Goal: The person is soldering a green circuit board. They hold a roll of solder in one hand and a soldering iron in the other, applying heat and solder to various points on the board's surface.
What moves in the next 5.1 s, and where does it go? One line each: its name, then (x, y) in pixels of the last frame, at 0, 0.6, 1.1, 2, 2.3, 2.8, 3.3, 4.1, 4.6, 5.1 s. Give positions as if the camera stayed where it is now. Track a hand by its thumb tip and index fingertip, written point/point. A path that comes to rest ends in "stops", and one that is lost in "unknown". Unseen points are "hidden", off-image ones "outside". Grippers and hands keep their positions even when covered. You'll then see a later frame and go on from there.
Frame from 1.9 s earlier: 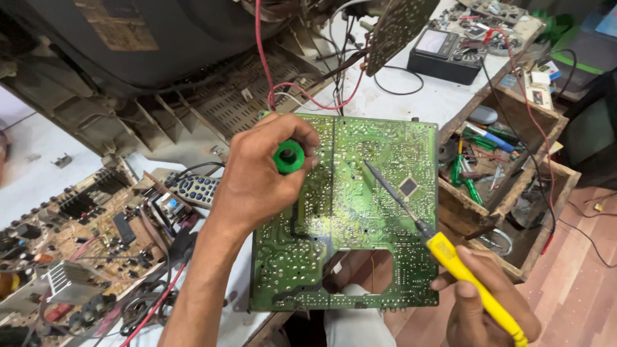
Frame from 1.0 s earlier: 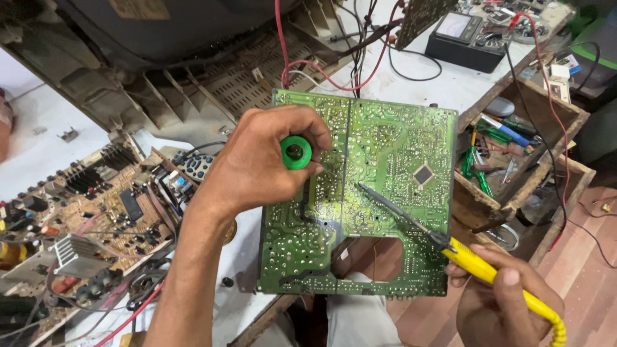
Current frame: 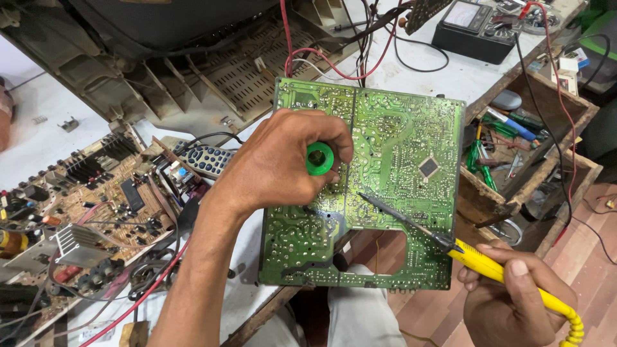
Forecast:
yellow soldering iron: (463, 253) (456, 254) stops
right hand: (523, 265)/(486, 262) (512, 265)/(478, 257) (506, 260)/(475, 255) (502, 264)/(474, 256) (497, 265)/(472, 257) (496, 269)/(472, 257) (499, 267)/(480, 255) (496, 268)/(470, 259) (497, 267)/(480, 255) (497, 268)/(477, 256)

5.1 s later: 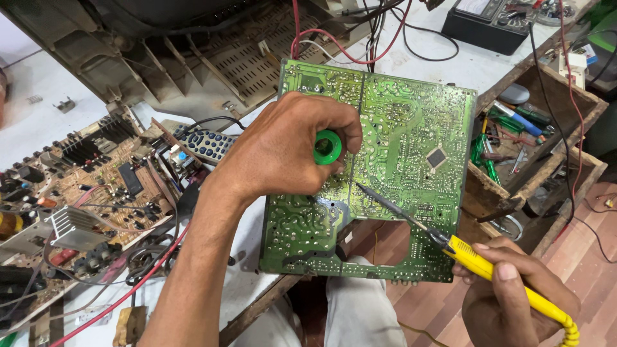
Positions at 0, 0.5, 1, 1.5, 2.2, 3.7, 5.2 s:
right hand: (507, 265)/(486, 252) (516, 265)/(487, 255) (508, 262)/(482, 253) (510, 263)/(487, 251) (508, 265)/(484, 253) (509, 264)/(488, 251) (500, 266)/(509, 267)

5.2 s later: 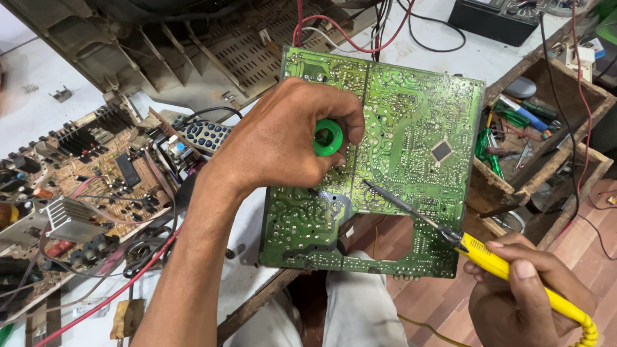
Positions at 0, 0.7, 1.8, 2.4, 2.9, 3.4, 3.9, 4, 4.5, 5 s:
left hand: (326, 156)/(345, 137) (336, 159)/(352, 146) (330, 155)/(349, 143) (329, 154)/(350, 140) (329, 154)/(351, 138) (331, 155)/(350, 141) (338, 162)/(353, 145) stops
right hand: (504, 261)/(515, 263) (511, 262)/(519, 264) (531, 260)/(498, 255) (524, 261)/(492, 254) (531, 266)/(502, 254) (536, 268)/(524, 274) (524, 263)/(508, 264) (526, 264)/(507, 266) (524, 264)/(503, 267) (527, 265)/(501, 267)

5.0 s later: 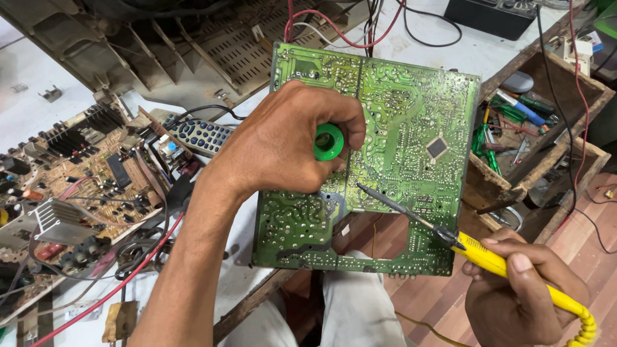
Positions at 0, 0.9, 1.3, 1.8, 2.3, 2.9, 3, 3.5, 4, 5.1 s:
right hand: (523, 260)/(497, 263) (521, 257)/(509, 257) (521, 258)/(500, 260) (518, 258)/(502, 263) (519, 258)/(504, 263) (508, 246)/(516, 245) (515, 244)/(512, 242) (530, 243)/(494, 250) (531, 251)/(512, 249) (510, 262)/(511, 265)

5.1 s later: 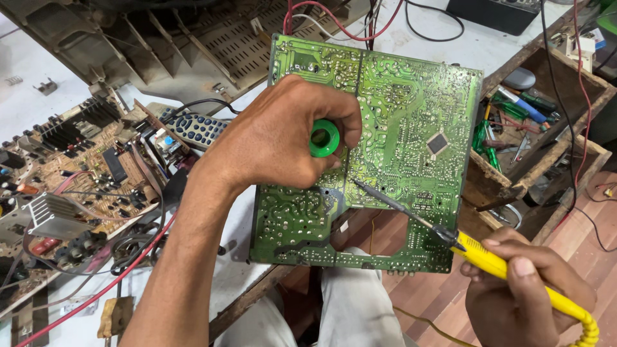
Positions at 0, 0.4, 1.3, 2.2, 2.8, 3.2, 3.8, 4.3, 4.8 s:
green solder spool: (323, 138) (325, 140) (326, 140) (325, 138) (321, 138) (326, 140) (325, 137) (323, 137) (304, 126)
yellow soldering iron: (467, 247) (455, 254) (450, 256) (445, 258) (477, 248) (448, 256) (451, 254) (471, 250) (492, 249)
left hand: (326, 160)/(343, 143) (330, 162)/(345, 143) (330, 160)/(348, 141) (332, 160)/(345, 142) (327, 159)/(342, 139) (331, 160)/(348, 143) (330, 157)/(345, 140) (330, 159)/(343, 139) (318, 147)/(332, 131)
right hand: (512, 259)/(513, 261) (505, 273)/(490, 259) (490, 269)/(483, 255) (480, 272)/(477, 259) (528, 273)/(509, 261) (490, 270)/(483, 256) (492, 269)/(488, 257) (521, 272)/(510, 261) (538, 261)/(535, 270)

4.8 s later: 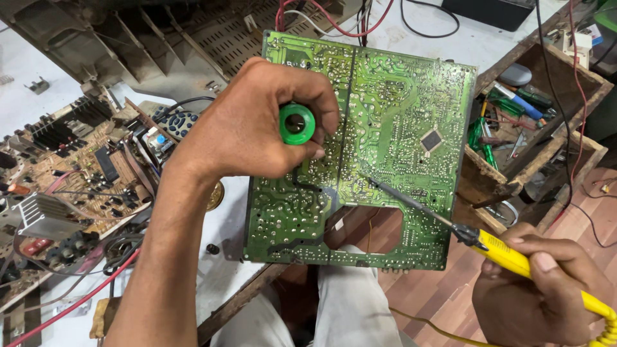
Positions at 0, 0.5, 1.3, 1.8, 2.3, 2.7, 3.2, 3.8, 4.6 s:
green solder spool: (296, 124) (323, 142) (334, 149) (333, 149) (334, 149) (334, 150) (335, 150) (330, 146) (334, 145)
yellow soldering iron: (487, 245) (486, 244) (471, 250) (463, 249) (462, 252) stops
left hand: (311, 146)/(324, 129) (336, 163)/(347, 144) (330, 168)/(346, 154) (329, 168)/(345, 154) (330, 168)/(349, 153) (331, 167)/(349, 154) (334, 170)/(350, 155) (331, 164)/(347, 151) (335, 161)/(351, 147)
right hand: (532, 256)/(529, 265) (524, 253)/(535, 264) (521, 258)/(519, 261) (511, 260)/(502, 258) (514, 270)/(497, 255) (508, 269)/(499, 257) (503, 265)/(496, 258) (510, 270)/(505, 259) (506, 270)/(503, 258)

